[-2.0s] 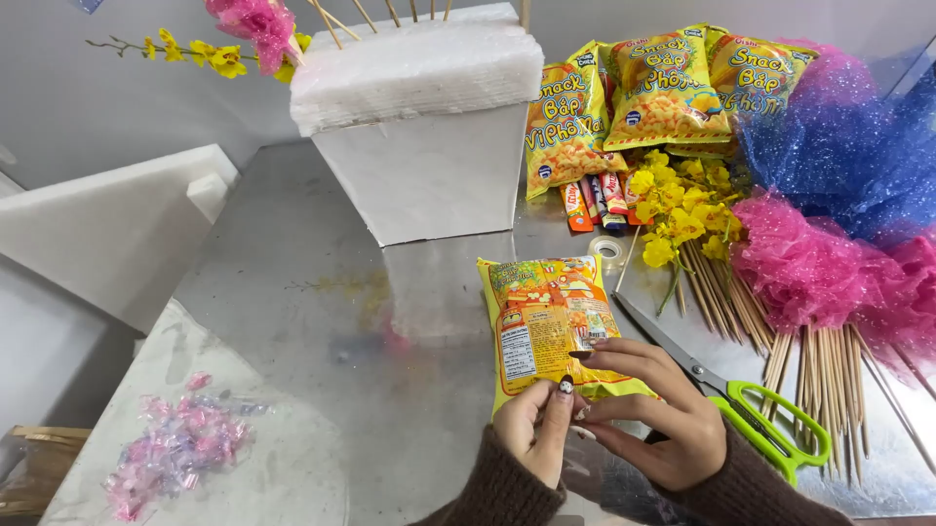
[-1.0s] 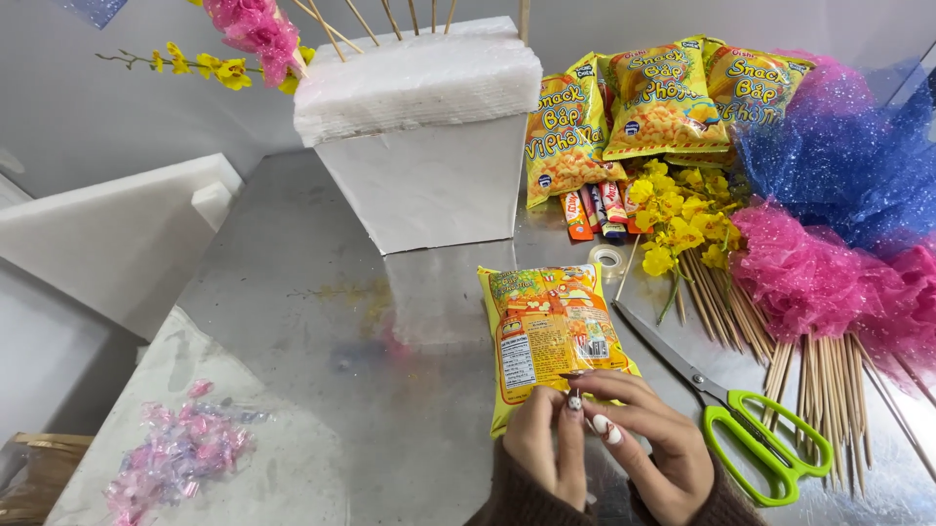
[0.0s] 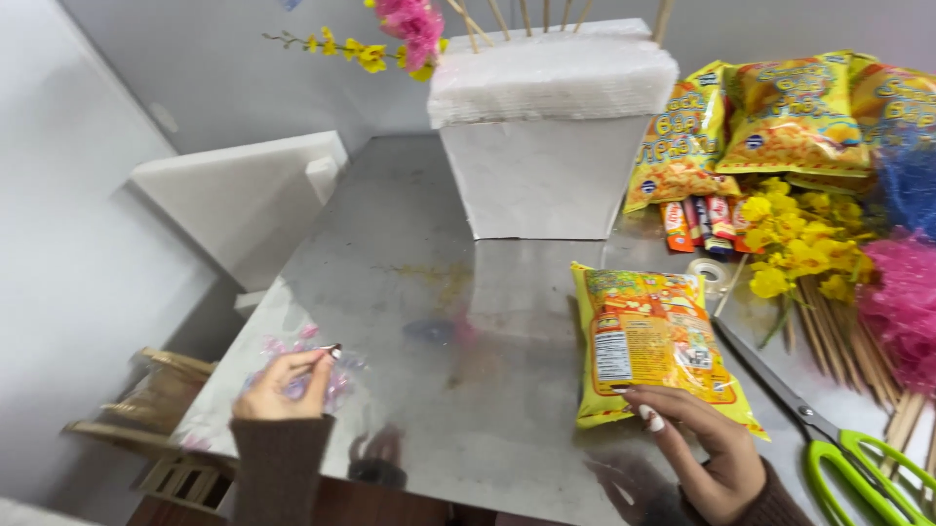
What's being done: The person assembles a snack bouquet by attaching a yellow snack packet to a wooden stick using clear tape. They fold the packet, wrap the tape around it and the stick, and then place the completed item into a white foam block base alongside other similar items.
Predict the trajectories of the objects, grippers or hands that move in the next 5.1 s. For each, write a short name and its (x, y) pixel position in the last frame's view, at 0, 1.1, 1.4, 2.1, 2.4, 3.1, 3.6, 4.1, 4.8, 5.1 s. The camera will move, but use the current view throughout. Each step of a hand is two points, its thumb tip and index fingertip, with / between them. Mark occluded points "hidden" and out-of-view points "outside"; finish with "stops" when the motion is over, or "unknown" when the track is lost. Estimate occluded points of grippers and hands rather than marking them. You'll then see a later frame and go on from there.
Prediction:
yellow snack packet: (654, 348) (654, 348) (654, 348) (660, 341) (658, 345) (650, 349) (642, 350) (634, 343) (655, 342) (657, 350)
left hand: (326, 364)/(326, 358) (288, 349)/(286, 379) (361, 309)/(355, 324) (647, 305)/(665, 310) (663, 312)/(649, 313) (659, 308)/(639, 301) (633, 306)/(628, 301) (612, 294)/(612, 301) (627, 304)/(617, 310) (616, 301)/(609, 302)
right hand: (653, 422)/(626, 397) (754, 331)/(728, 307) (757, 280)/(738, 266) (717, 304)/(718, 283) (716, 301)/(716, 283) (694, 303)/(720, 277) (678, 319)/(706, 285) (675, 320)/(690, 296) (672, 298)/(661, 294) (672, 304)/(668, 302)

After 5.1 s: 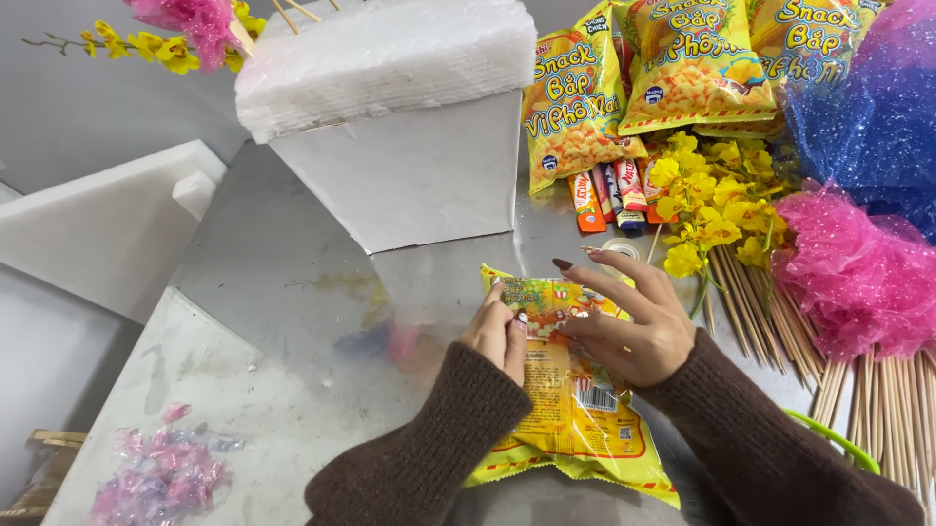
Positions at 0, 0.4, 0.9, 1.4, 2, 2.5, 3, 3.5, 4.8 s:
yellow snack packet: (563, 380) (553, 383) (542, 382) (549, 386) (542, 380) stops
left hand: (513, 324)/(508, 325) (484, 326)/(489, 313) (436, 325)/(433, 343) (449, 307)/(473, 319) (553, 367)/(578, 374) (583, 476)/(563, 412) (426, 397)/(470, 356) (245, 446)/(266, 447) (82, 506)/(106, 460)
right hand: (571, 327)/(565, 325) (567, 331)/(564, 325) (564, 333)/(556, 331) (585, 320)/(564, 311) (583, 418)/(577, 402) (588, 418)/(566, 425) (585, 400)/(530, 380) (539, 403)/(502, 404) (523, 415)/(490, 408)

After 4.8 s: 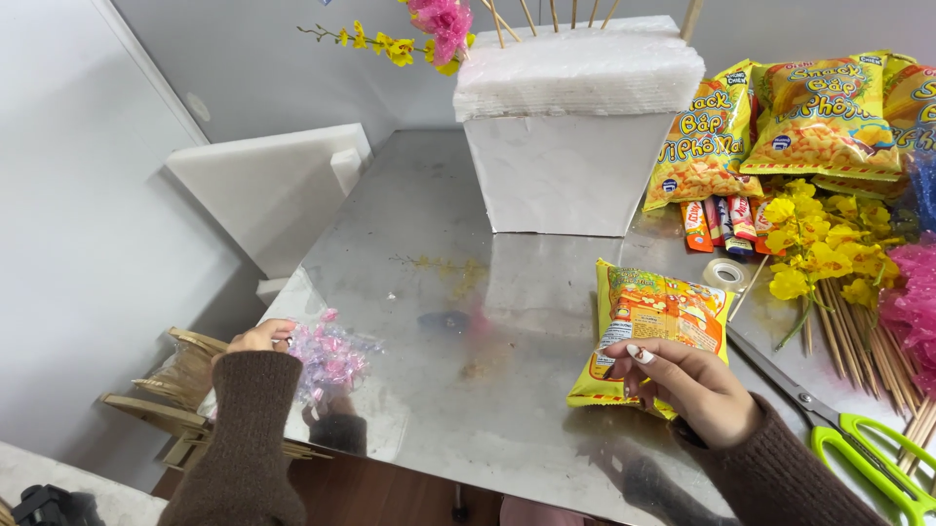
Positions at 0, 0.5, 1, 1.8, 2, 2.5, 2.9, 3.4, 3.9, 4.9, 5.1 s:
yellow snack packet: (658, 339) (658, 339) (658, 339) (668, 341) (664, 348) (655, 358) (666, 356) (664, 354) (668, 359) (677, 343) (675, 344)
left hand: (276, 357)/(294, 331) (294, 326)/(294, 308) (301, 328)/(298, 315) (646, 293)/(635, 289) (701, 302)/(665, 289) (685, 306)/(657, 295) (674, 294)/(657, 296) (669, 285)/(658, 293) (622, 272)/(616, 275) (610, 234)/(610, 252) (663, 260)/(664, 285)
right hand: (643, 358)/(611, 352) (694, 346)/(658, 336) (705, 339)/(671, 330) (740, 295)/(739, 281) (734, 276)/(732, 263) (754, 278)/(746, 267) (710, 298)/(708, 288) (685, 305)/(681, 307) (687, 308)/(684, 309) (722, 294)/(700, 278) (721, 301)/(726, 267)

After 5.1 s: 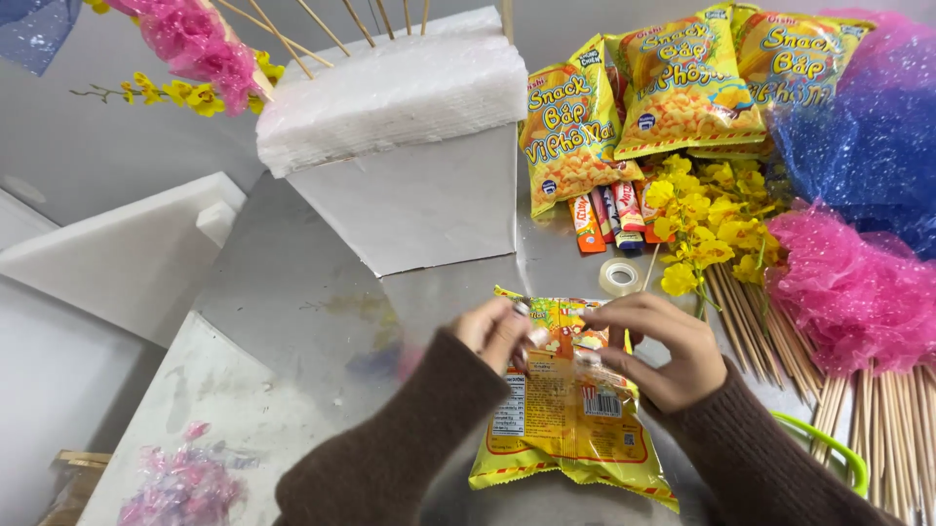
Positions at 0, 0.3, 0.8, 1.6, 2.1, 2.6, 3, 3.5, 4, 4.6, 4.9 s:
left hand: (520, 312)/(530, 339) (570, 359)/(576, 401) (559, 442)/(564, 388) (380, 401)/(411, 387) (119, 482)/(110, 476) (94, 498)/(93, 472) (104, 474)/(129, 477) (133, 484)/(136, 476) (147, 480)/(138, 480) (138, 483)/(132, 481) (117, 462)/(126, 448)
right hand: (589, 352)/(584, 314) (595, 396)/(595, 387) (603, 409)/(597, 409) (504, 444)/(469, 417) (467, 421)/(441, 421) (475, 420)/(453, 419) (480, 425)/(455, 426) (479, 429)/(455, 429) (483, 427)/(457, 431) (487, 425)/(461, 428) (514, 409)/(488, 408)

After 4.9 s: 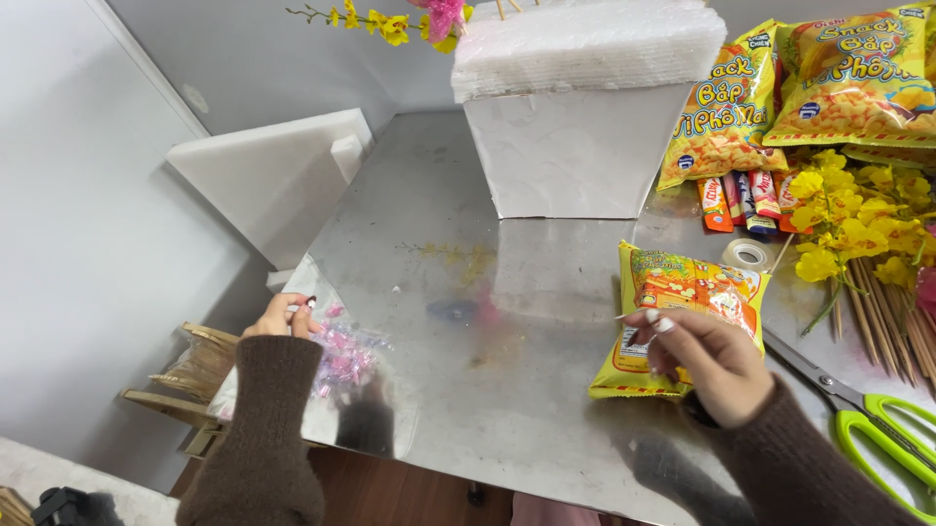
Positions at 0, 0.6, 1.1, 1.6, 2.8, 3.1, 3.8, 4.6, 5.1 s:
left hand: (302, 307)/(305, 300) (648, 298)/(636, 295) (721, 347)/(714, 323) (712, 337)/(690, 321) (685, 312)/(673, 308) (683, 308)/(667, 314) (619, 283)/(612, 299) (504, 262)/(510, 268) (668, 275)/(676, 291)
right hand: (659, 325)/(629, 325) (819, 268)/(795, 266) (774, 281)/(758, 281) (752, 275)/(735, 275) (702, 303)/(688, 290) (704, 301)/(687, 294) (713, 300)/(702, 297) (715, 291)/(701, 291) (727, 292)/(718, 265)

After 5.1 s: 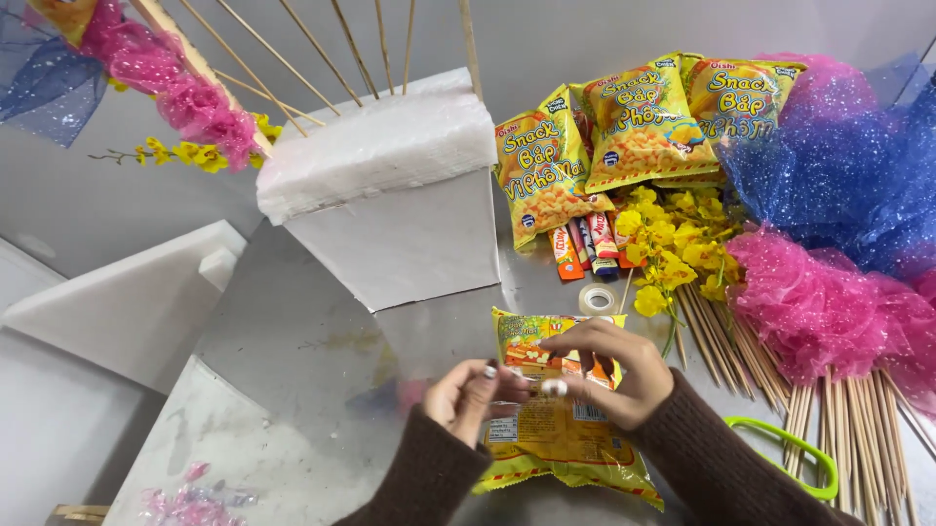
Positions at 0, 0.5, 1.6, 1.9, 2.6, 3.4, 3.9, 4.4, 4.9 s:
left hand: (496, 375)/(516, 382) (561, 413)/(520, 397) (578, 476)/(570, 461) (550, 441)/(550, 480) (598, 481)/(584, 510) (596, 483)/(567, 495) (679, 446)/(680, 464) (839, 436)/(836, 432) (862, 412)/(870, 440)
right hand: (553, 380)/(544, 348) (560, 453)/(566, 409) (580, 525)/(588, 442) (569, 511)/(551, 430) (598, 465)/(583, 480) (600, 451)/(558, 480) (694, 454)/(649, 437) (881, 432)/(820, 406) (919, 438)/(851, 411)

